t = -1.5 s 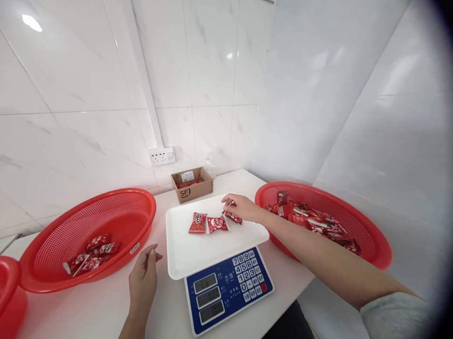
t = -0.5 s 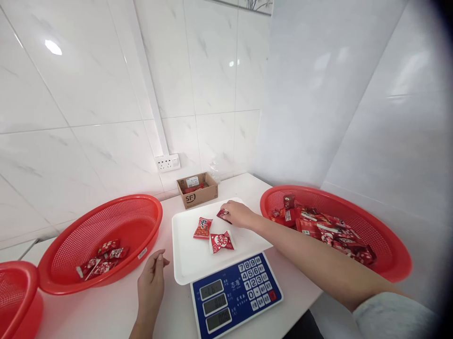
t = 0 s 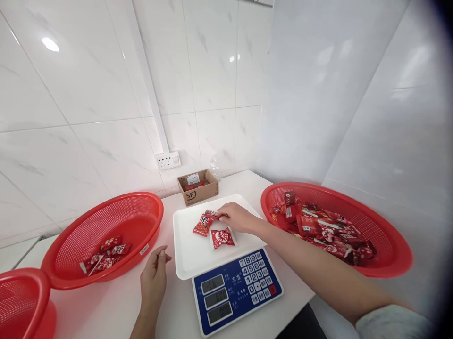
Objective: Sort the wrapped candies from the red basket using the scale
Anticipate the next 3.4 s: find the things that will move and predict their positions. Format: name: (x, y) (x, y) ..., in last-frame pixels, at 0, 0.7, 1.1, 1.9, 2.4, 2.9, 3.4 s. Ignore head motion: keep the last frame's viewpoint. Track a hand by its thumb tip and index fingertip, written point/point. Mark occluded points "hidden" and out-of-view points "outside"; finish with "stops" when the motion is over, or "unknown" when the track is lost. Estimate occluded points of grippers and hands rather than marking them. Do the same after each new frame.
red candy packet with square emblem: (214, 217) (213, 216) (214, 215) (219, 225) (217, 223) (222, 220) (219, 219)
right hand: (221, 217)/(216, 218) (219, 222)/(218, 220) (218, 216)/(212, 215) (227, 218)/(221, 214) (221, 225)/(216, 224) (225, 222)/(218, 219) (232, 216)/(223, 215)

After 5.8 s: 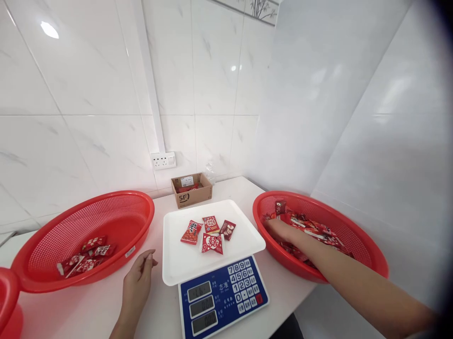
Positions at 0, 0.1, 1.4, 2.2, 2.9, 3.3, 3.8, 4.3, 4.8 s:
small red candy with yellow lettering: hidden hidden (220, 215) (227, 211) (266, 223) (287, 229) (230, 221) (208, 231) (208, 231)

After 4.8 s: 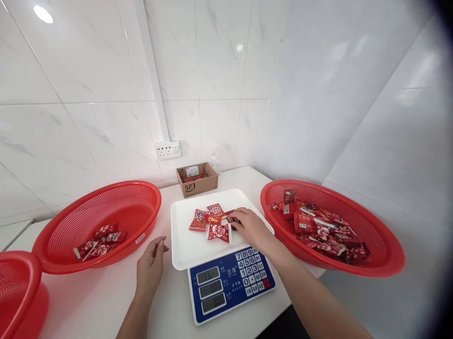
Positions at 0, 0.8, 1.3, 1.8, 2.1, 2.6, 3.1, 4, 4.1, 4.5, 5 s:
left hand: (163, 242)/(165, 239) (156, 241)/(157, 237) (202, 229)/(209, 226) (217, 222)/(215, 223) (216, 220)/(216, 222) (218, 222)/(216, 217) (231, 244)/(229, 211) (246, 222)/(234, 209) (245, 226)/(234, 211) (244, 242)/(236, 217) (230, 228)/(224, 214)
right hand: (233, 220)/(227, 219) (280, 229)/(276, 219) (283, 228)/(273, 217) (283, 231)/(275, 221) (282, 232)/(275, 221) stops

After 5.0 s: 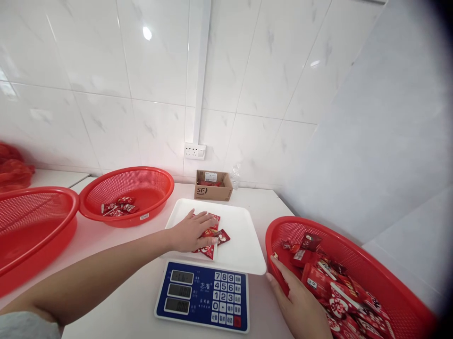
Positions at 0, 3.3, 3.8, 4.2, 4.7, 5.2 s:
red plastic basket with white label: (127, 195) (127, 195) (127, 195) (127, 195) (128, 187) (118, 205)
large red plastic basket: (30, 229) outside (2, 269) (15, 247) (29, 223) (29, 223)
left hand: (217, 240)/(220, 226) (75, 207)/(97, 200) unknown

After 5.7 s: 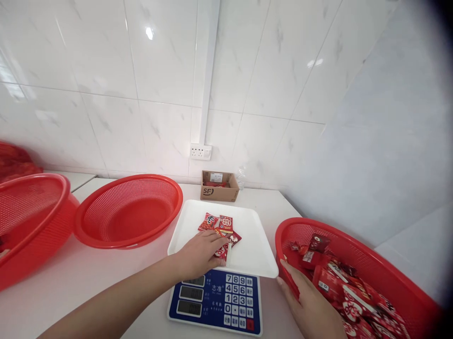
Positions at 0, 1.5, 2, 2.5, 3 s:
red candy packet with white round pattern: (222, 252) (165, 217) stops
red candy packet with square emblem: (226, 223) hidden (214, 208) hidden hidden
left hand: (225, 264)/(231, 242) (243, 238)/(238, 232) (212, 199)/(214, 201) (168, 196)/(167, 193) (244, 256)/(243, 227)

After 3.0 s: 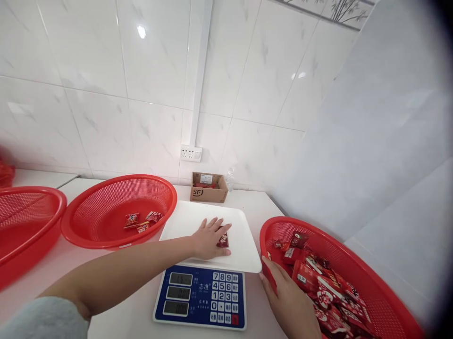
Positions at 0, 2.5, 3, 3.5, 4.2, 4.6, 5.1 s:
dark red candy packet: (223, 240) (140, 210) stops
large bright red snack packet: hidden (307, 265) (305, 259) (303, 254) (223, 218) (209, 224) (206, 227)
slim red and white candy: hidden hidden hidden (315, 272) (221, 224) (214, 243) hidden
right hand: (266, 272)/(262, 259) (287, 285)/(285, 279) unknown

